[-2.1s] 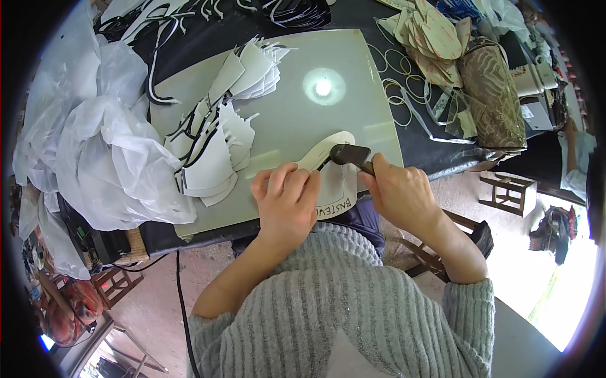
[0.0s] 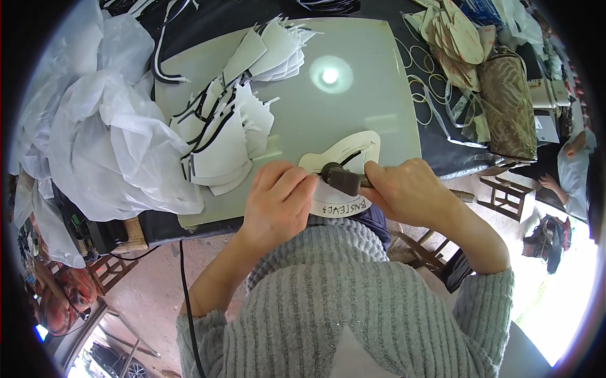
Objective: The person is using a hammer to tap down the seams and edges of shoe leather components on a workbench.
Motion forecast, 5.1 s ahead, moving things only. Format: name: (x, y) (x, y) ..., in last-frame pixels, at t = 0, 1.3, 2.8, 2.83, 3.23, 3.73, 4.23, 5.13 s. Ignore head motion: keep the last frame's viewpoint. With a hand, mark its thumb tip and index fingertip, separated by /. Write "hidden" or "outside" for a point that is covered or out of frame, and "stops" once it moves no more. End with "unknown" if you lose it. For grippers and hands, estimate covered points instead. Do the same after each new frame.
wooden-handled hammer: (352, 180) (357, 176) (317, 171) (309, 169) (322, 172) (344, 145) (330, 169) (437, 182)
cream cardboard template with lettering: (341, 180) (339, 180) (343, 168) (343, 168) (345, 162) (340, 177) (337, 179) (432, 189)
white leather piece with black edge: (336, 187) (336, 186) (335, 194) (335, 194) (328, 187) (337, 183) (331, 189) (426, 193)
left hand: (305, 187)/(314, 179) (305, 173)/(303, 168) (254, 162)/(253, 152) (248, 163)/(245, 154) (298, 206)/(302, 195) (301, 206)/(304, 195) (309, 209)/(311, 199) (291, 169)/(282, 156)
right hand: (358, 193)/(381, 181) (358, 188)/(381, 187) (323, 198)/(345, 184) (323, 199)/(345, 185) (331, 193)/(352, 177) (356, 166)/(374, 164) (343, 187)/(368, 182) (337, 178)/(359, 171)

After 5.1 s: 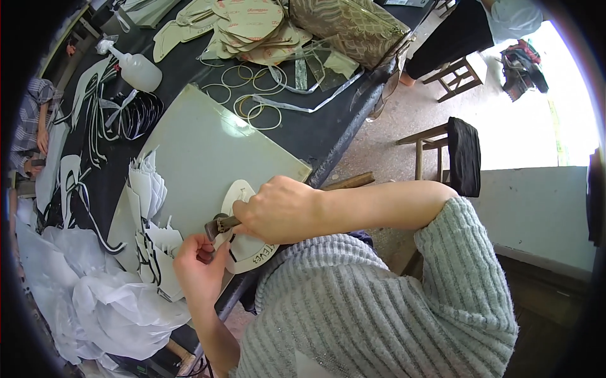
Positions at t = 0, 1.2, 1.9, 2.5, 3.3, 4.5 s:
wooden-handled hammer: (329, 157) (247, 206) (247, 206) (250, 204) (252, 177) (234, 161)
cream cardboard template with lettering: (331, 165) (241, 231) (240, 231) (242, 229) (244, 226) (238, 234)
white leather piece with black edge: (328, 174) (244, 238) (242, 236) (245, 235) (246, 232) (161, 282)
left hand: (222, 246)/(209, 243) (220, 241)/(211, 235) (230, 242)/(214, 238) (228, 240)/(213, 238) (229, 239)/(213, 239) (139, 283)/(152, 293)
right hand: (241, 235)/(257, 212) (254, 234)/(271, 215) (257, 212)/(278, 195) (259, 212)/(277, 198) (262, 185)/(276, 173) (238, 170)/(250, 186)

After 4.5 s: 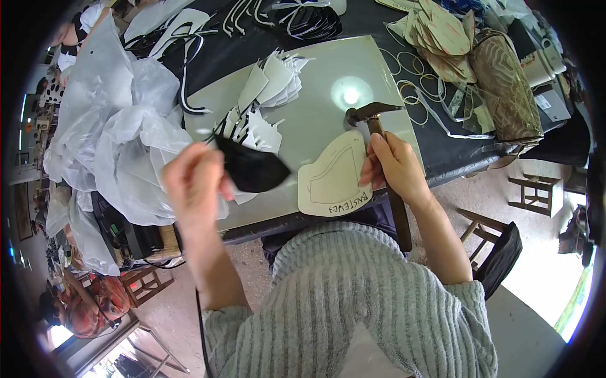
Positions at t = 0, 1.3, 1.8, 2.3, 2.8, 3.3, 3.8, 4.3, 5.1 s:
wooden-handled hammer: (374, 123) (361, 105) (365, 135) (375, 132) (362, 136) (349, 140) (350, 142) (349, 143) (370, 158)
white leather piece with black edge: (252, 87) (322, 150) (276, 148) (336, 174) (329, 177) (332, 179) (328, 182) (336, 177) (341, 180)
left hand: (214, 152)/(219, 170) (336, 161)/(328, 137) (281, 154)/(277, 153) (334, 186)/(321, 180) (325, 185)/(314, 177) (332, 185)/(317, 174) (309, 182)/(301, 185) (334, 203)/(328, 174) (340, 163)/(336, 154)
right hand: (374, 133)/(369, 152) (342, 143)/(350, 145) (360, 163)/(366, 168) (368, 156)/(372, 167) unknown

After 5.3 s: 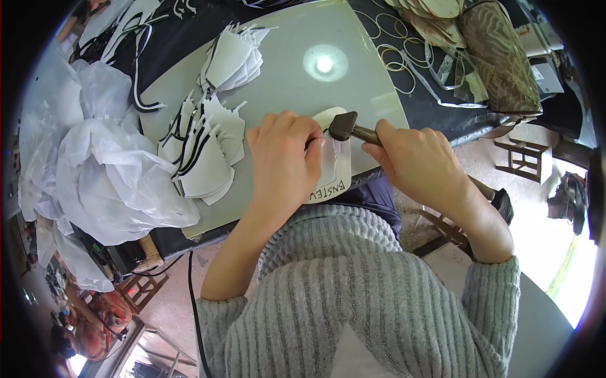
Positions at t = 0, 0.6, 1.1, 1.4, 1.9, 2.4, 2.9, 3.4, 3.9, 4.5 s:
wooden-handled hammer: (355, 130) (353, 126) (352, 131) (352, 127) (353, 136) (357, 138) (353, 138) (352, 141) (347, 141) (345, 148)
left hand: (317, 142)/(315, 137) (312, 151)/(322, 140) (309, 158)/(311, 141) (311, 162)/(317, 146) (311, 157)/(313, 144) (314, 161)/(318, 148) (308, 160)/(307, 150) (309, 168)/(314, 151) (308, 165)/(312, 152) (303, 180)/(307, 159)
right hand: (370, 148)/(392, 144) (367, 143)/(392, 137) (368, 148)/(392, 141) (367, 144)/(390, 139) (367, 153)/(391, 147) (363, 152)/(385, 144) (360, 157)/(385, 151) (355, 157)/(380, 151) (358, 159)/(381, 153) (346, 165)/(374, 156)

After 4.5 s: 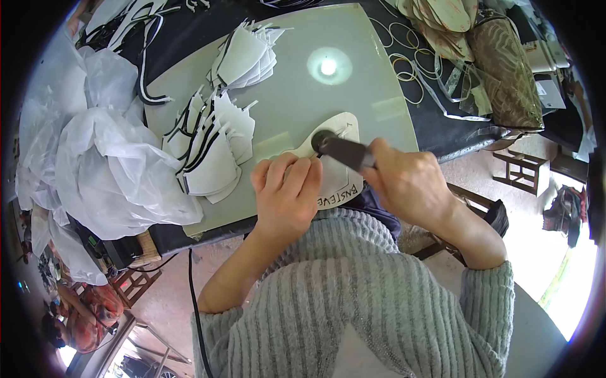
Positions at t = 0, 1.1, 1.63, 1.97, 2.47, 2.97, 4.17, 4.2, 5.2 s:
wooden-handled hammer: (354, 154) (351, 157) (339, 159) (340, 167) (321, 174) (315, 169) (358, 128) (362, 121) (339, 145)
cream cardboard template with lettering: (330, 168) (328, 170) (326, 171) (327, 173) (327, 173) (326, 171) (322, 162) stops
white leather piece with black edge: (331, 175) (329, 178) (325, 180) (325, 184) (328, 183) (323, 182) (319, 167) stops
left hand: (310, 183)/(315, 162) (305, 182)/(311, 169) (299, 184)/(301, 177) (298, 185)/(300, 175) (294, 187)/(294, 182) (295, 184)/(292, 181) (286, 164)/(282, 149) (285, 164)/(282, 149) (291, 178)/(290, 169)
right hand: (355, 171)/(382, 164) (357, 170)/(381, 163) (353, 171)/(378, 161) (355, 175)/(376, 159) (340, 185)/(361, 169) (333, 183)/(358, 173) (369, 144)/(392, 142) (370, 139)/(395, 139) (344, 161)/(367, 156)

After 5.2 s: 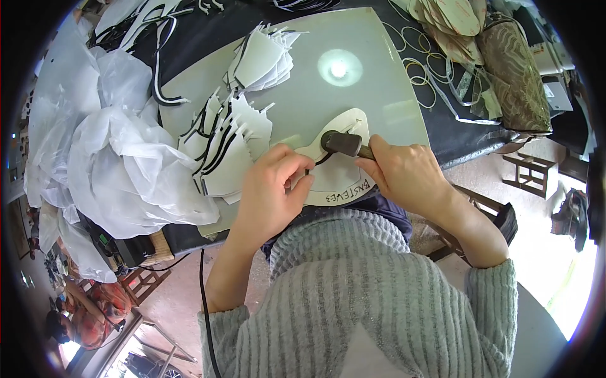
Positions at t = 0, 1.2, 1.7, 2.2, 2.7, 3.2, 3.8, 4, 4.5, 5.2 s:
wooden-handled hammer: (355, 147) (353, 150) (352, 150) (350, 147) (351, 146) (356, 149) (344, 168) (350, 152) (340, 120) (333, 119)
left hand: (307, 179)/(307, 170) (302, 175)/(304, 168) (311, 166)/(309, 158) (304, 162)/(306, 157) (304, 167)/(308, 167) (294, 179)/(310, 170) (307, 181)/(310, 168) (308, 175)/(311, 164) (306, 167)/(306, 160) (306, 164)/(307, 156)
right hand: (359, 163)/(382, 158) (356, 165)/(379, 160) (356, 165)/(379, 161) (353, 164)/(379, 160) (354, 165)/(379, 159) (358, 165)/(380, 160) (360, 179)/(385, 166) (358, 169)/(381, 157) (342, 152)/(358, 160) (336, 150)/(352, 157)

